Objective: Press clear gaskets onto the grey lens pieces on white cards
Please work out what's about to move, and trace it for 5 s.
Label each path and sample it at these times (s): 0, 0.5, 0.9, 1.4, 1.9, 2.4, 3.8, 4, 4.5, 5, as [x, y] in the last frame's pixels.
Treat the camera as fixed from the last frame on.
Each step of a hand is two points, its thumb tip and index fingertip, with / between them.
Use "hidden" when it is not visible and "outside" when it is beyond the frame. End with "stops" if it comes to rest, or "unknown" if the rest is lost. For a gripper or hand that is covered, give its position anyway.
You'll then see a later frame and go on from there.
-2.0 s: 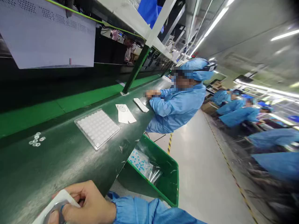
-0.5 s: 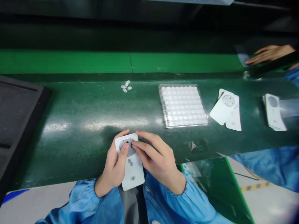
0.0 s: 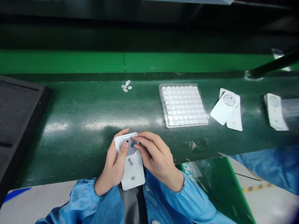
white card with grey lens piece: [130, 162] [132, 162] [130, 161] [128, 164] [106, 164] [117, 159] [122, 164] [121, 164] [122, 164] [119, 163]
small clear ring gasket: hidden hidden hidden hidden [123, 88] [134, 168] [134, 150] stops
left hand: [127, 142]/[127, 132] [128, 144]/[128, 132] [126, 139]/[125, 129] [126, 138]/[122, 130] [100, 137]/[98, 123] [111, 136]/[99, 121] [132, 152]/[137, 147] [131, 150]/[136, 146] [132, 152]/[137, 148] [132, 153]/[135, 147]
right hand: [137, 145]/[132, 140] [139, 144]/[133, 143] [152, 140]/[149, 143] [221, 175]/[215, 175] [125, 94]/[121, 92] [139, 175]/[134, 170] [136, 149]/[135, 156] [134, 150]/[132, 154] [134, 150]/[134, 155] [131, 149]/[130, 154]

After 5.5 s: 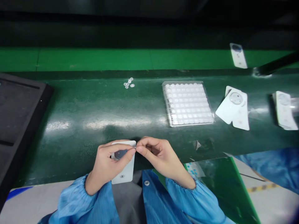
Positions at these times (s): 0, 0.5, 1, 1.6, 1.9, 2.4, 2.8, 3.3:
small clear ring gasket: [135, 147] [133, 145] [133, 146] [134, 150] [132, 149] [131, 149] [128, 148] [127, 147]
left hand: [133, 151]/[135, 150] [131, 148]/[135, 147] [131, 150]/[136, 150] [135, 155]/[139, 146] [134, 151]/[137, 146] [133, 153]/[130, 133] [132, 152]/[130, 133] [131, 152]/[129, 130]
right hand: [135, 148]/[135, 151] [137, 149]/[133, 147] [137, 147]/[133, 148] [136, 150]/[136, 156] [132, 148]/[132, 152] [132, 148]/[132, 153] [130, 147]/[131, 152] [129, 147]/[130, 151]

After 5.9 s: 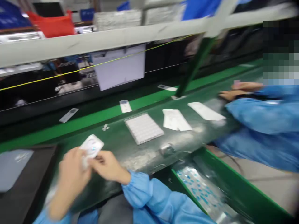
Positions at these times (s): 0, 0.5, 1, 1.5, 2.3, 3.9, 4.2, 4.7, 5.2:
white card with grey lens piece: [90, 151] [100, 162] [96, 153] [98, 156] [99, 157] [98, 155] [96, 156] [96, 155] [96, 153]
small clear ring gasket: hidden hidden hidden hidden hidden hidden [105, 131] [101, 138] [108, 165]
small blue protective film: hidden [102, 149] [97, 143] [99, 146] [99, 146] hidden hidden hidden hidden
left hand: [96, 163]/[91, 155] [101, 149]/[101, 150] [99, 145]/[101, 144] [100, 150]/[102, 143] [101, 149]/[102, 142] [98, 144]/[97, 139] [97, 145]/[97, 140] [97, 147]/[89, 138] [96, 145]/[89, 138]
right hand: [88, 161]/[87, 159] [99, 160]/[99, 156] [101, 146]/[95, 143] [101, 146]/[99, 147] [101, 144]/[101, 147] [139, 148]/[135, 144] [106, 132]/[107, 132] [99, 138]/[102, 139] [105, 141]/[107, 143]

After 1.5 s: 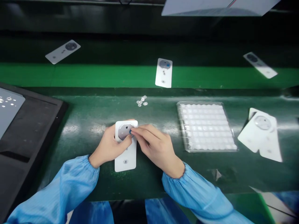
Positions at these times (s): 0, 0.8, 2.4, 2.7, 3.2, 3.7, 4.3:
white card with grey lens piece: [126, 146] [126, 145] [126, 145] [123, 145] [123, 143] [124, 140] [126, 136]
small clear ring gasket: hidden hidden hidden [142, 104] [139, 118] [144, 171] [151, 182]
left hand: [131, 137]/[135, 125] [132, 136]/[133, 122] [136, 132]/[127, 114] [133, 133]/[126, 115] [129, 133]/[115, 107] [129, 129]/[113, 106] [134, 131]/[114, 104]
right hand: [136, 134]/[130, 132] [137, 131]/[135, 134] [222, 178]/[211, 162] [142, 105]/[141, 104] [139, 120]/[140, 119] [146, 129]/[145, 129] [155, 186]/[147, 181]

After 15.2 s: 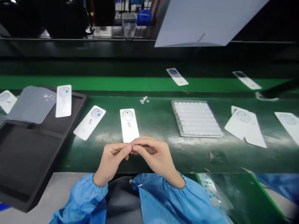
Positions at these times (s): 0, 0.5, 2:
small clear ring gasket: [132, 146] [143, 138] [136, 119]
left hand: [132, 147]/[136, 150] [141, 142]/[151, 137] [136, 125]/[136, 117]
right hand: [131, 148]/[129, 147] [142, 139]/[141, 145] [136, 118]/[138, 122]

